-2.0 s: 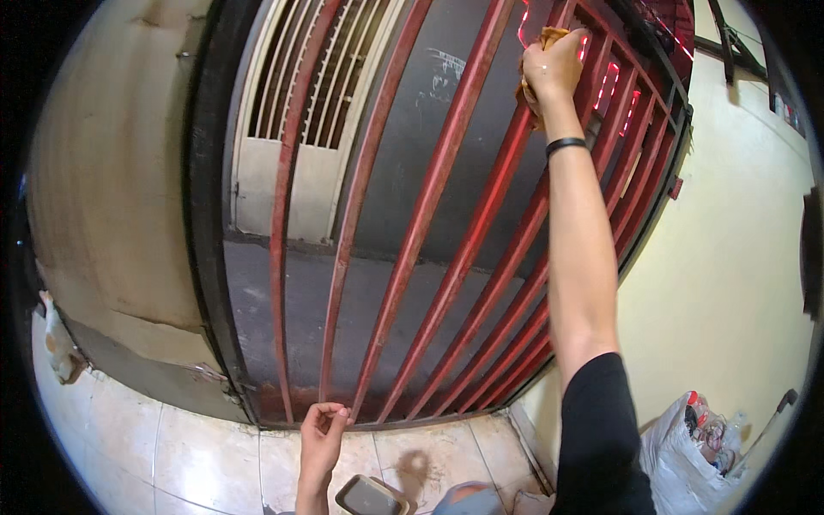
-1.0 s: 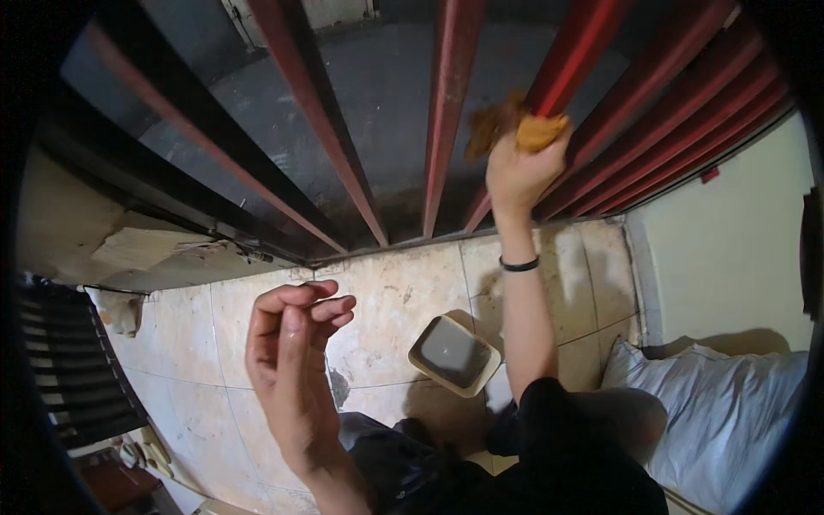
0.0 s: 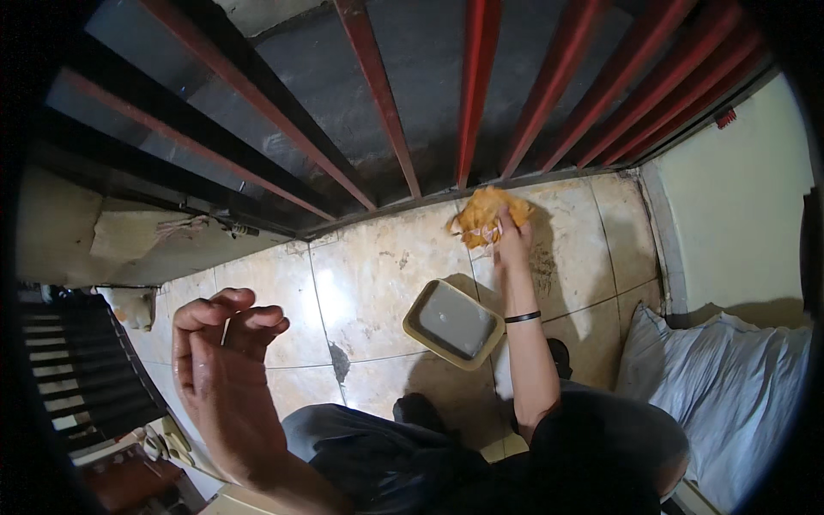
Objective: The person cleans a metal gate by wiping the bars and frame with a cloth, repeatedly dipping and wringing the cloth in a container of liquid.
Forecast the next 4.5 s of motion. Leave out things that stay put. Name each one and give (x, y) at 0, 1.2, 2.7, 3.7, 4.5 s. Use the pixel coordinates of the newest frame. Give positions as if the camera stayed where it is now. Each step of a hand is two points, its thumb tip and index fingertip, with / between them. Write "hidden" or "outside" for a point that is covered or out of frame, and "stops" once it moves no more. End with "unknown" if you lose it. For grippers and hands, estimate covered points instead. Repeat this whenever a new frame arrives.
orange cleaning cloth: (489, 214) (482, 173) (499, 161) (487, 164) (574, 50)
left hand: (186, 338)/(216, 305) (181, 287)/(209, 268) (174, 309)/(189, 291) (205, 503)/(213, 487) (183, 438)/(204, 417)
right hand: (496, 207)/(497, 198) (475, 195)/(470, 186) (486, 194)/(489, 177) (475, 182)/(477, 169) (571, 100)/(560, 77)

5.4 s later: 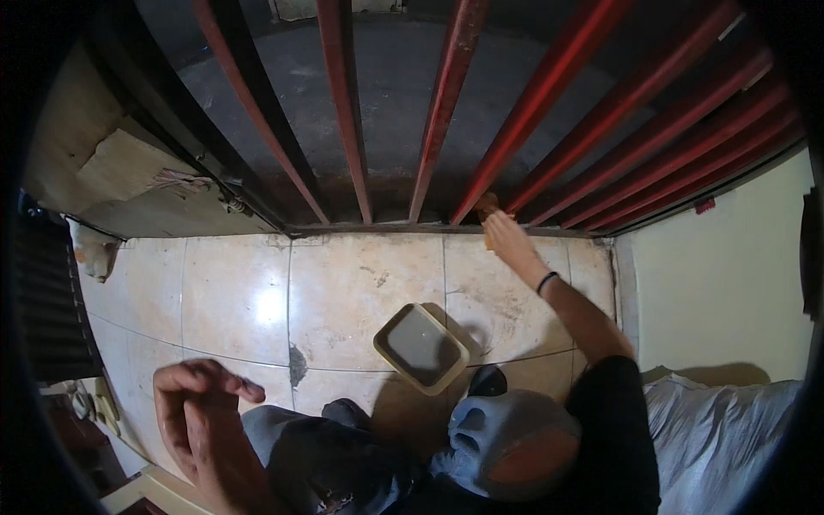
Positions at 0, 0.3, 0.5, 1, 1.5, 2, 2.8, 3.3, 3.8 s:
orange cleaning cloth: (489, 212) (572, 142) (581, 95) (482, 229) (576, 136) (503, 259) (691, 96) (582, 167) (534, 215)
left hand: (187, 396)/(201, 378) (159, 383)/(170, 362) (167, 360)/(169, 334) (158, 375)/(158, 351) (145, 368)/(163, 363) (167, 381)/(175, 367) (167, 368)/(183, 359) (159, 394)/(157, 368) (188, 366)/(193, 346)
right hand: (500, 234)/(497, 216) (583, 173)/(576, 144) (565, 91)/(624, 55) (457, 232)/(466, 229) (628, 108)/(583, 115) (541, 251)/(522, 242) (688, 86)/(701, 98) (573, 164)/(587, 162) (531, 209)/(543, 202)

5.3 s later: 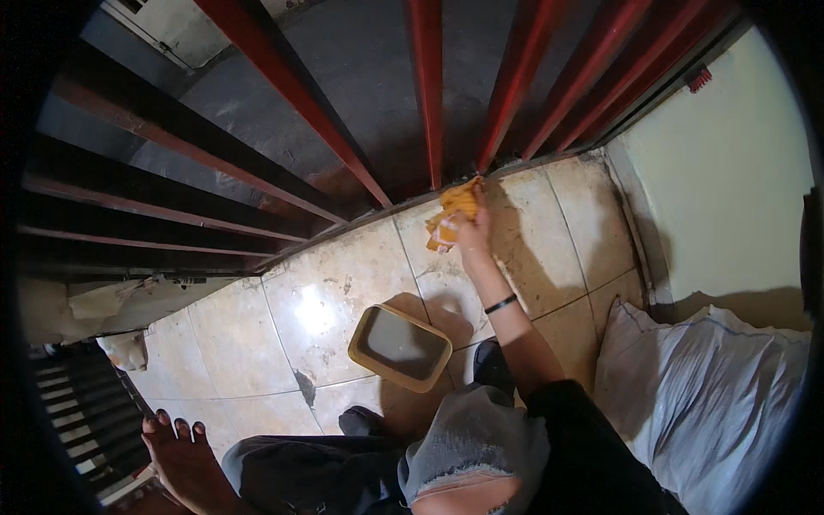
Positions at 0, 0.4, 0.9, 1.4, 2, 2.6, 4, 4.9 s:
orange cleaning cloth: (453, 210) (506, 181) (495, 175) (546, 169) (546, 167) (565, 159) (567, 162) (534, 149)
left hand: (146, 436)/(148, 415) (149, 432)/(154, 411) (154, 429)/(156, 408) (148, 431)/(154, 411) (154, 418)/(165, 401) (145, 404)/(159, 394) stops
right hand: (460, 211)/(479, 185) (500, 197)/(497, 170) (506, 175)/(498, 148) (528, 181)/(535, 169) (512, 180)/(546, 155) (544, 165)/(576, 147) (567, 172)/(562, 152) (541, 177)/(530, 158)

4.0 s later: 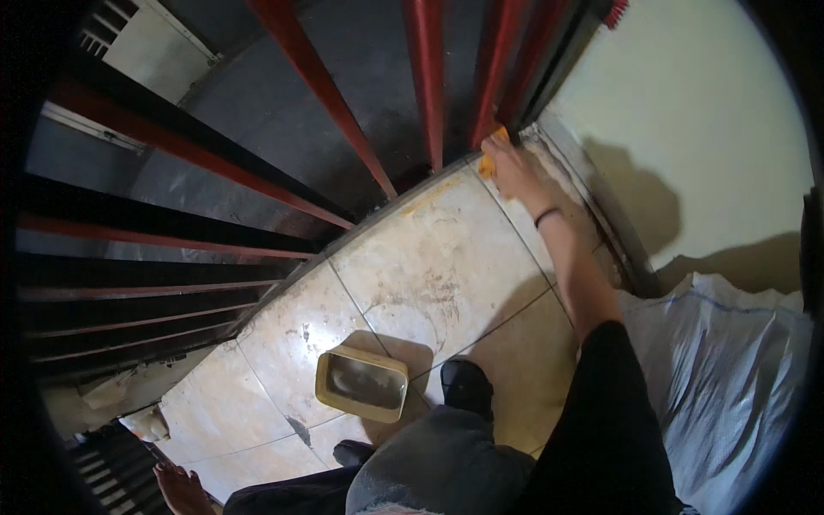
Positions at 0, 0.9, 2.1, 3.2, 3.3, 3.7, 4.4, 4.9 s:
orange cleaning cloth: (493, 149) (450, 148) (374, 201) (376, 213) (365, 196) (408, 265) (373, 229) (373, 240)
right hand: (496, 160)/(486, 139) (465, 176)/(448, 159) (379, 230)/(374, 217) (376, 228)/(367, 217) (372, 220)/(364, 207) (413, 263)/(413, 238) (364, 240)/(396, 201) (365, 250)/(386, 215)

